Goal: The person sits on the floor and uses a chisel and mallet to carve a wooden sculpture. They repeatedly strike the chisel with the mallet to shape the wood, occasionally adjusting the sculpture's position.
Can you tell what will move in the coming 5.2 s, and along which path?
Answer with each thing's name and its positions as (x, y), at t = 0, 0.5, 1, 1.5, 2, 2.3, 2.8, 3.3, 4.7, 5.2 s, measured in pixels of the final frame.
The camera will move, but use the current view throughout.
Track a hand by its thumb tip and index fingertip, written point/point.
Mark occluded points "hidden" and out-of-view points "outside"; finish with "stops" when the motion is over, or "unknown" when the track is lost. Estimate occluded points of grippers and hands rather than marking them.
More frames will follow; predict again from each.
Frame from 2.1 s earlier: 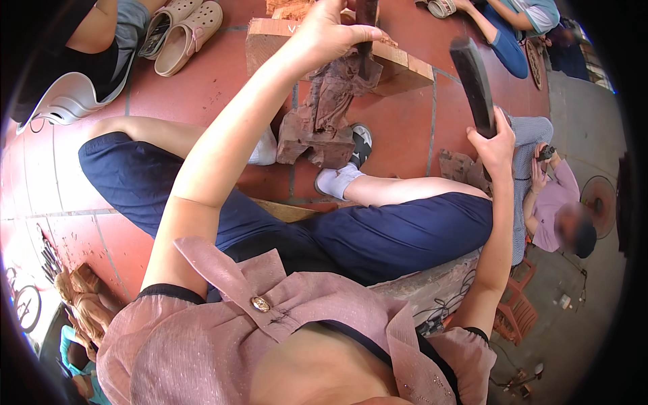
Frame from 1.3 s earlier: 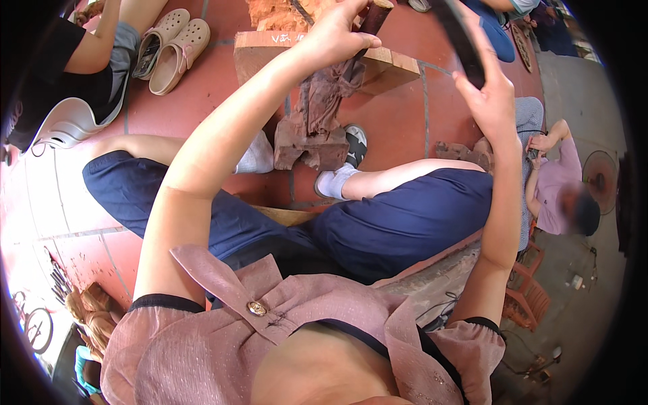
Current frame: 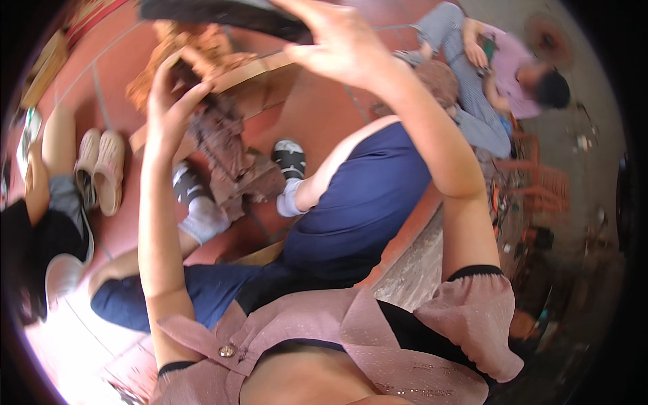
wood-handled carving chisel: (187, 83) (206, 71) (205, 66) (191, 79) (210, 75) (216, 68) (208, 76) (211, 75) (203, 76) (279, 118)
long dark wooden mallet: (238, 14) (241, 12) (258, 31) (293, 32) (299, 20) (299, 15) (292, 20) (291, 17) (320, 22) (353, 31)
left hand: (205, 84)/(189, 56) (216, 76)/(206, 45) (224, 76)/(214, 49) (202, 80)/(178, 47) (222, 84)/(207, 51) (226, 75)/(216, 41) (218, 81)/(202, 48) (223, 81)/(204, 48) (217, 78)/(205, 53) (298, 133)/(312, 125)
right hand: (293, 45)/outside (289, 51)/outside (299, 51)/(267, 10) (316, 53)/outside (301, 48)/outside (317, 43)/outside (324, 44)/outside (314, 36)/outside (338, 51)/outside (353, 64)/(354, 38)

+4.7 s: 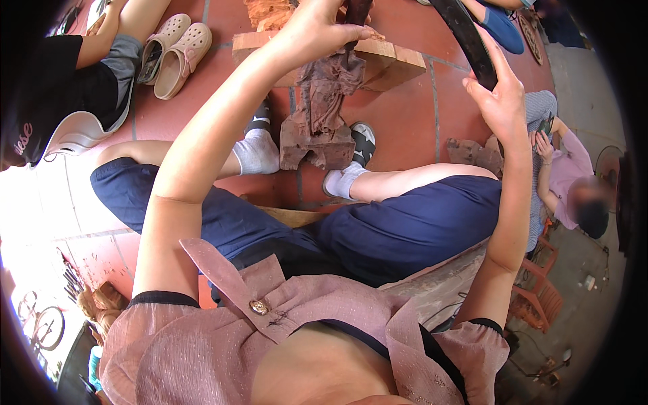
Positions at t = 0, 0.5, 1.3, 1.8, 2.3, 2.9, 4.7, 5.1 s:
wood-handled carving chisel: (355, 20) (393, 98) (424, 91) (399, 109) (388, 113) (377, 115) stops
long dark wooden mallet: (471, 46) (488, 70) (523, 108) (500, 123) (473, 144) (453, 143) (454, 158) (433, 154)
left hand: (366, 30)/(371, 4) (402, 120)/(419, 121) (460, 118)/(463, 84) (426, 130)/(416, 120) (413, 134)/(398, 124) (385, 135)/(389, 123) (403, 130)/(392, 122) (393, 133)/(382, 122)
right hand: (471, 77)/(477, 27) (474, 94)/(486, 75) (491, 125)/(499, 115) (480, 133)/(489, 116) (469, 131)/(478, 123) (471, 133)/(473, 125) (463, 132)/(472, 124) (461, 133)/(460, 124)

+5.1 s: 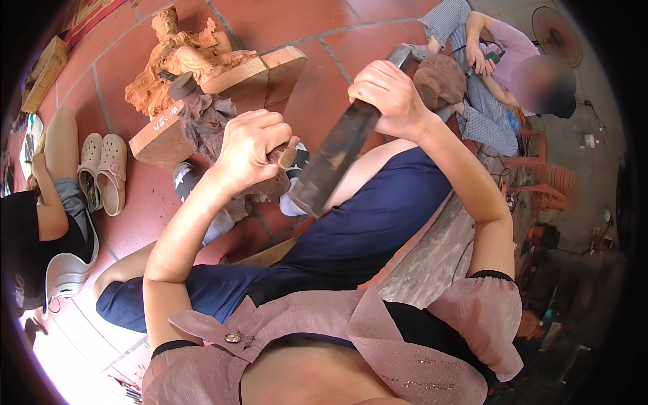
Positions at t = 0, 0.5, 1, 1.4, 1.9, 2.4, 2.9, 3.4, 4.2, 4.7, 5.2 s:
wood-handled carving chisel: (265, 144) (260, 152) (250, 159) (168, 169) (159, 128) (166, 121) (175, 116) (180, 117) (206, 118) (181, 121) (179, 118)
long dark wooden mallet: (346, 140) (345, 119) (345, 117) (332, 67) (326, 56) (320, 55) (304, 57) (310, 41) (268, 57) (247, 61) (220, 75)
left hand: (294, 147)/(276, 145) (280, 157)/(276, 148) (263, 162)/(260, 137) (165, 148)/(173, 151) (153, 139)/(135, 121) (185, 119)/(169, 102) (202, 116)/(187, 99) (208, 114)/(191, 98) (232, 119)/(223, 107) (208, 122)/(193, 103) (207, 116)/(192, 99)
right hand: (364, 100)/(354, 94) (371, 89)/(362, 81) (372, 91)/(362, 78) (368, 83)/(356, 44) (353, 85)/(351, 51) (350, 84)/(343, 49) (347, 86)/(333, 45) (282, 44)/outside (344, 48)/(272, 7) (335, 54)/(276, 1) (311, 55)/outside

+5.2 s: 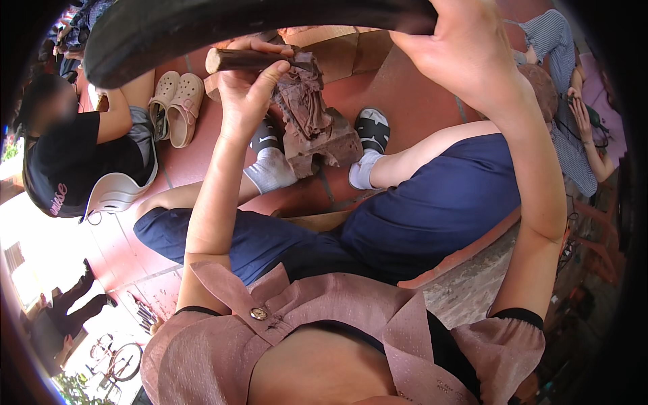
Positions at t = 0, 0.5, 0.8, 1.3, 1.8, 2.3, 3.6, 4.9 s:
wood-handled carving chisel: (256, 61) (265, 68) (261, 68) (257, 79) hidden hidden (371, 81) (372, 59)
long dark wooden mallet: (294, 14) (306, 27) (318, 17) (304, 31) (316, 45) (345, 58) (500, 13) (527, 116)
left hand: (286, 64)/(271, 45) (289, 66)/(283, 51) (291, 69)/(275, 53) (284, 77)/(273, 60) (289, 80)/(284, 66) (293, 84)/(289, 71) (417, 88)/(415, 54) (424, 75)/(411, 41)
right hand: (396, 13)/outside (390, 10)/outside (399, 12)/outside (394, 27)/outside (390, 28)/(362, 4) (395, 32)/(375, 19) (473, 58)/(476, 29) (464, 109)/(482, 93)

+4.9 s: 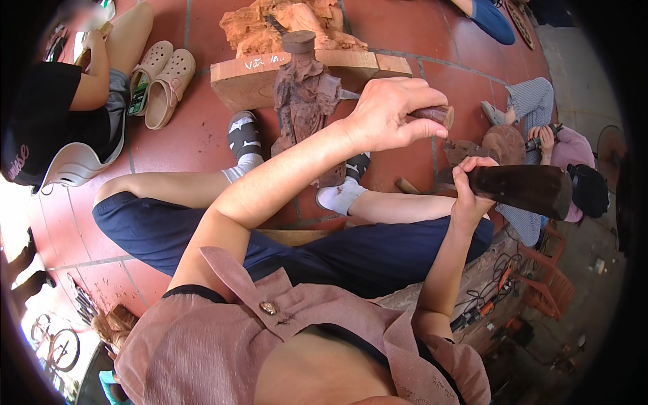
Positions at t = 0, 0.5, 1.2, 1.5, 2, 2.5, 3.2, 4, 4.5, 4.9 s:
wood-handled carving chisel: (400, 107) (401, 107) (397, 111) (398, 128) (392, 123) (394, 146) (391, 129) (394, 133) (390, 132) (391, 141)
long dark wooden mallet: (506, 186) (465, 132) (457, 143) (478, 148) (448, 155) (468, 164) (448, 168) (474, 169) (463, 184) (461, 163)
left hand: (441, 138)/(440, 105) (437, 137)/(439, 105) (427, 146)/(434, 116) (426, 165)/(439, 138) (423, 155)/(434, 128) (417, 176)/(433, 149) (415, 162)/(430, 139) (411, 165)/(428, 144) (406, 160)/(426, 143) (410, 176)/(429, 158)
right hand: (455, 167)/(476, 159) (461, 157)/(471, 143) (449, 163)/(460, 149) (449, 162)/(462, 155) (445, 161)/(456, 156) (442, 161)/(457, 152) (440, 164)/(451, 160) (441, 159)/(454, 155) (440, 163)/(451, 157) (442, 161)/(455, 153)

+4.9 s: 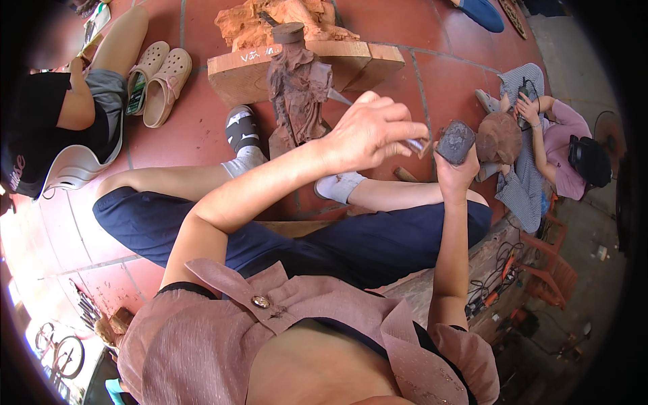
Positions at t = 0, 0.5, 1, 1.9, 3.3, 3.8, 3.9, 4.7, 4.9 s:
wood-handled carving chisel: (385, 125) (379, 120) (377, 121) (355, 126) (279, 33) (326, 33) (318, 33) (333, 75) (323, 107)
long dark wooden mallet: (456, 146) (445, 178) (420, 163) (415, 150) (449, 71) (423, 33) (405, 25) (424, 31) (416, 37)
left hand: (405, 158)/(423, 138) (398, 146)/(413, 129) (390, 144)/(410, 127) (364, 149)/(375, 127) (303, 52)/(293, 23) (337, 62)/(337, 25) (335, 61)/(330, 25) (334, 92)/(342, 62) (317, 122)/(329, 76)
right hand: (437, 145)/(449, 136) (433, 146)/(442, 143) (428, 145)/(437, 140) (428, 141)/(436, 136) (439, 77)/(455, 60) (443, 76)/(461, 56) (427, 72)/(443, 52) (435, 75)/(445, 36) (432, 79)/(439, 40)

